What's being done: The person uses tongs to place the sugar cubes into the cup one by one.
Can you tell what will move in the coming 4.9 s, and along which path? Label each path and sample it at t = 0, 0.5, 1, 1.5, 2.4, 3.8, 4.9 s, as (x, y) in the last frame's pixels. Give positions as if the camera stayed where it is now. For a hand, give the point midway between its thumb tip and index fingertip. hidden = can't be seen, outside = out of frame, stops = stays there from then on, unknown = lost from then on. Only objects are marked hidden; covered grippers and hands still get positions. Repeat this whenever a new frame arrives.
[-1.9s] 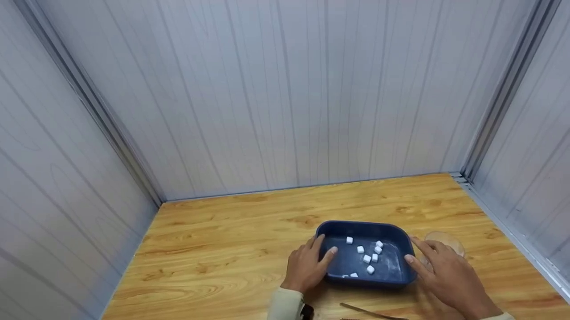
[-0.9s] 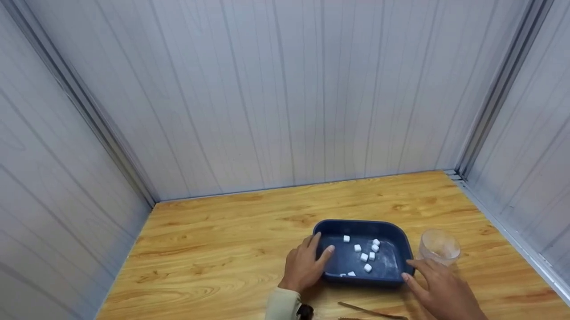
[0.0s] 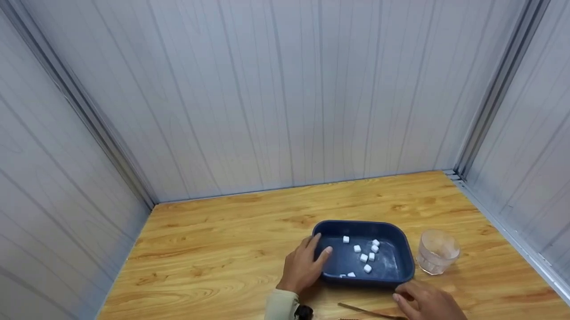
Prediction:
metal tongs: (372, 313) (372, 313) (371, 315) (371, 314) (368, 310) (381, 288) (389, 273)
right hand: (391, 295) (380, 309) (379, 318) (376, 317) (377, 312) (386, 295) (396, 280)

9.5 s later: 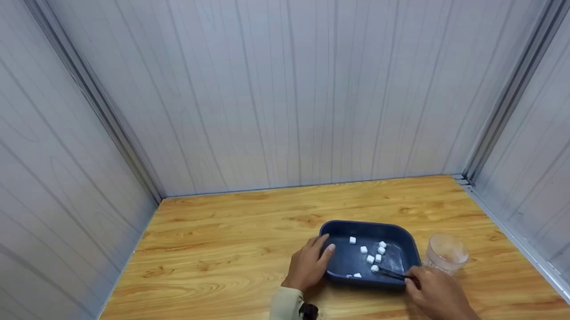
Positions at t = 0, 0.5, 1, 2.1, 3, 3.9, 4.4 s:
metal tongs: (397, 275) (397, 274) hidden (402, 273) (408, 269) (416, 264) (422, 259)
white sugar cube: (375, 268) (374, 268) hidden (379, 264) (385, 257) (390, 250) (397, 243)

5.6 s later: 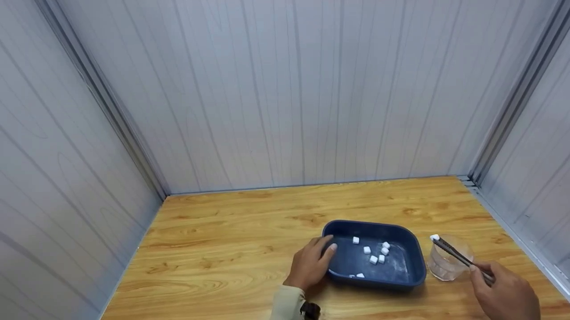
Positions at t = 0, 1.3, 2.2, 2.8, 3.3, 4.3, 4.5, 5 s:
white sugar cube: (435, 237) (446, 243) (441, 248) (440, 250) (441, 257) (442, 272) stops
right hand: (470, 266) (483, 270) (470, 265) (466, 262) (465, 264) (481, 272) (480, 271) (474, 269)

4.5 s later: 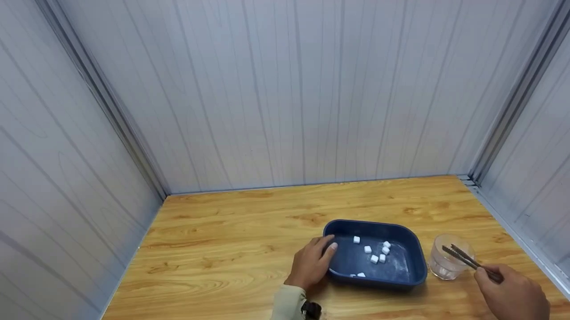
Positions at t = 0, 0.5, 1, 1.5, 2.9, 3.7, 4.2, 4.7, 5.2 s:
metal tongs: (468, 260) (463, 258) (460, 257) (454, 256) (423, 259) (408, 264) (403, 265) stops
right hand: (481, 270) (475, 268) (467, 265) (461, 264) (432, 265) (413, 269) (409, 269) (405, 268) (402, 267)

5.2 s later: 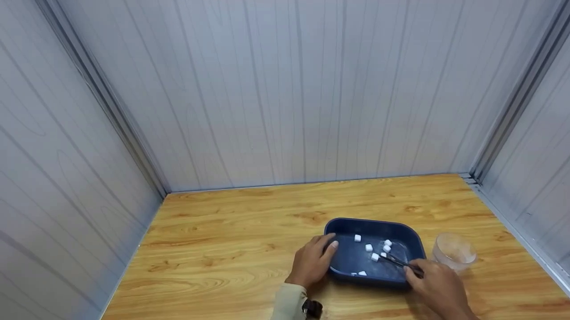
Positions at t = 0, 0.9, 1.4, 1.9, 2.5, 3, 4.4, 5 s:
metal tongs: (400, 262) (400, 263) (400, 263) (401, 262) (402, 263) (403, 263) (411, 257) (416, 259)
white sugar cube: (383, 255) (383, 255) (383, 254) (383, 254) (384, 254) (385, 252) (392, 246) (397, 247)
right hand: (404, 265) (404, 266) (405, 266) (404, 266) (405, 267) (406, 266) (416, 262) (420, 263)

